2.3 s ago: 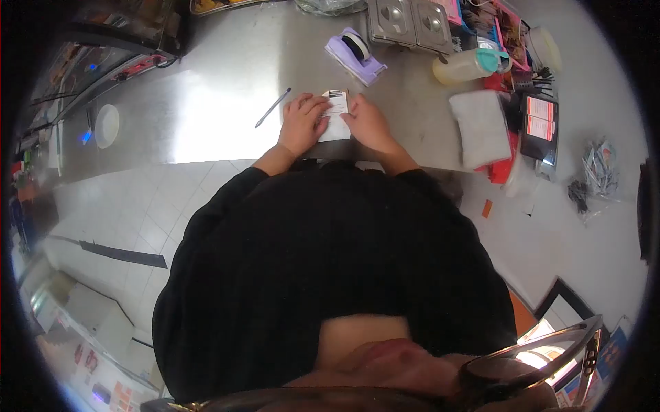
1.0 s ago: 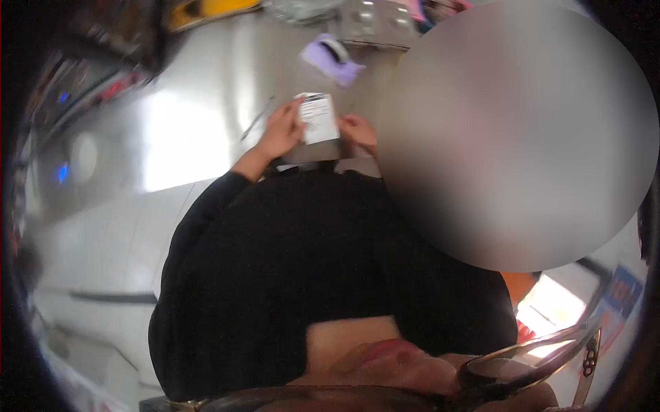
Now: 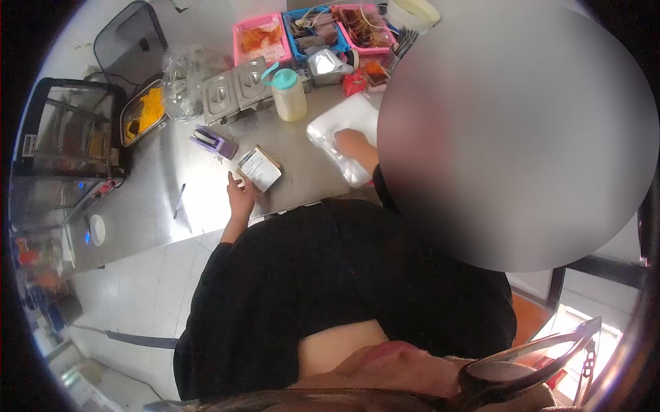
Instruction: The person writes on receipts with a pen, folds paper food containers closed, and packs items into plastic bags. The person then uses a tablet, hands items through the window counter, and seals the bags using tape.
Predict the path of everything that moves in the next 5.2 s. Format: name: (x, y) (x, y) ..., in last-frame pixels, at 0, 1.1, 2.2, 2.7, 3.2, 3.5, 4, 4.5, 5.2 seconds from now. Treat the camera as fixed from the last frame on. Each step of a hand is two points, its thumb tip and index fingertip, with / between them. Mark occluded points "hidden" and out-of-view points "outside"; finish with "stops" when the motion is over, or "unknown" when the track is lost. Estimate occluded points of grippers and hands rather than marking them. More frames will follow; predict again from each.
brown paper food box with receipt: (260, 169) (260, 169) (260, 169) (260, 169) (260, 169) (260, 169) (260, 169) (260, 169) (200, 194)
clear plastic carrier bag: (345, 134) (393, 132) (352, 137) (347, 135) (384, 59) (352, 166) (306, 162) (222, 200) (219, 212)
left hand: (250, 181)/(230, 173) (344, 126)/(359, 122) (302, 133)/(295, 136) (273, 123)/(270, 116) (272, 56)/(269, 51) (302, 173)/(305, 166) (233, 171)/(240, 168) (173, 203)/(176, 201) (209, 226)/(190, 194)
right hand: (340, 143)/(342, 142) (445, 117)/(438, 113) (387, 138)/(393, 141) (398, 137)/(411, 141) (473, 93)/(473, 86) (408, 146)/(408, 144) (381, 139)/(377, 146) (263, 174)/(254, 150) (206, 212)/(195, 177)

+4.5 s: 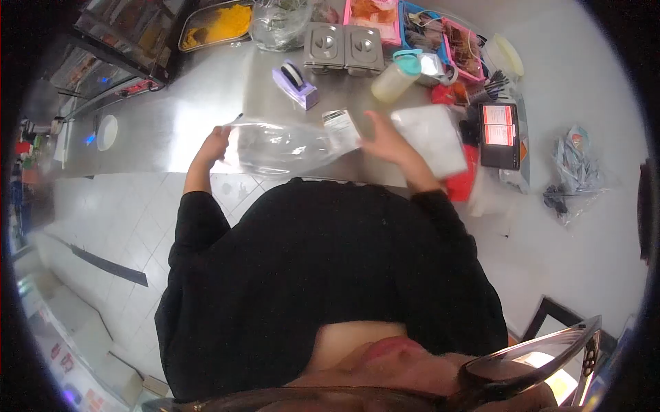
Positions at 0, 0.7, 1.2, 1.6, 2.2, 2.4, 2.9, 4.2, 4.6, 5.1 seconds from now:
brown paper food box with receipt: (341, 130) (277, 131) (303, 150) (316, 147) (316, 147) (316, 147) (316, 147) (316, 147) (316, 147) (308, 154)
clear plastic carrier bag: (289, 147) (281, 158) (325, 142) (321, 148) (318, 142) (314, 143) (315, 144) (315, 140) (324, 138) (306, 147)
left hand: (232, 128)/(232, 129) (260, 168)/(251, 127) (287, 163)/(281, 123) (293, 157)/(286, 127) (266, 150)/(279, 129) (264, 152)/(276, 130) (261, 150)/(278, 138) (283, 142)/(279, 110) (280, 129)/(283, 123) (322, 113)/(325, 119)
right hand: (362, 139)/(361, 113) (280, 152)/(286, 109) (306, 165)/(294, 132) (351, 151)/(350, 155) (592, 208)/(592, 205) (576, 205)/(575, 205) (598, 225)/(595, 226) (305, 123)/(309, 117) (381, 136)/(380, 140) (320, 131)/(327, 96)

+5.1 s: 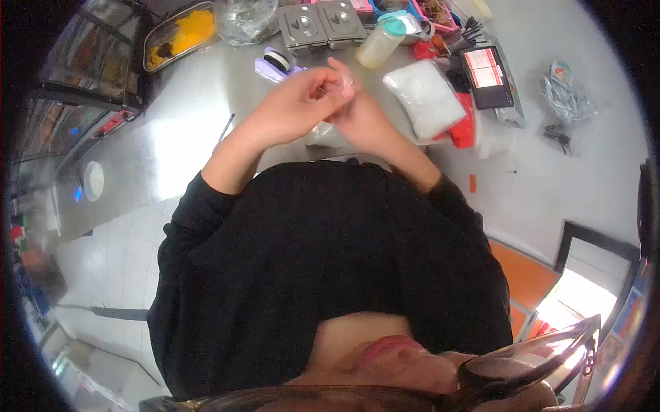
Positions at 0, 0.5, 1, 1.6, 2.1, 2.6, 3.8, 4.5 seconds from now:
brown paper food box with receipt: (324, 131) (358, 141) (337, 92) (358, 120) (325, 116) (319, 119) (320, 113) (317, 118)
clear plastic carrier bag: (328, 122) (389, 102) (318, 60) (376, 120) (347, 114) (342, 114) (350, 106) (322, 121)
left hand: (340, 80)/(340, 88) (361, 119)/(374, 128) (324, 43)/(340, 52) (364, 104)/(367, 93) (320, 115)/(317, 104) (315, 121)/(312, 106) (322, 117)/(319, 104) (322, 123)/(323, 118)
right hand: (337, 102)/(335, 65) (461, 15)/outside (380, 91)/(410, 50) (392, 106)/(384, 107) (473, 101)/(478, 100) (479, 96)/(483, 95) (372, 30)/(373, 30) (401, 73)/(397, 74)

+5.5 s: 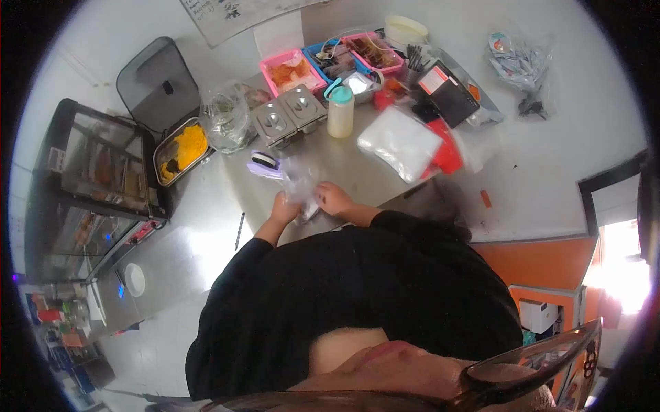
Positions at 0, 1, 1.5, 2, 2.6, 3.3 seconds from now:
brown paper food box with receipt: (306, 204) (309, 202) (311, 203) (308, 195) (260, 228) (268, 223)
clear plastic carrier bag: (300, 190) (298, 175) (299, 174) (301, 170) (245, 218) (253, 211)
left hand: (305, 200)/(303, 200) (306, 196)/(304, 196) (307, 195)/(304, 196) (310, 200)/(303, 191) (274, 238)/(242, 219) (282, 237)/(251, 215)
right hand: (314, 200)/(316, 198) (309, 189)/(309, 188) (308, 193)/(309, 191) (317, 185)/(316, 187) (307, 167)/(306, 167) (296, 168)/(296, 169)

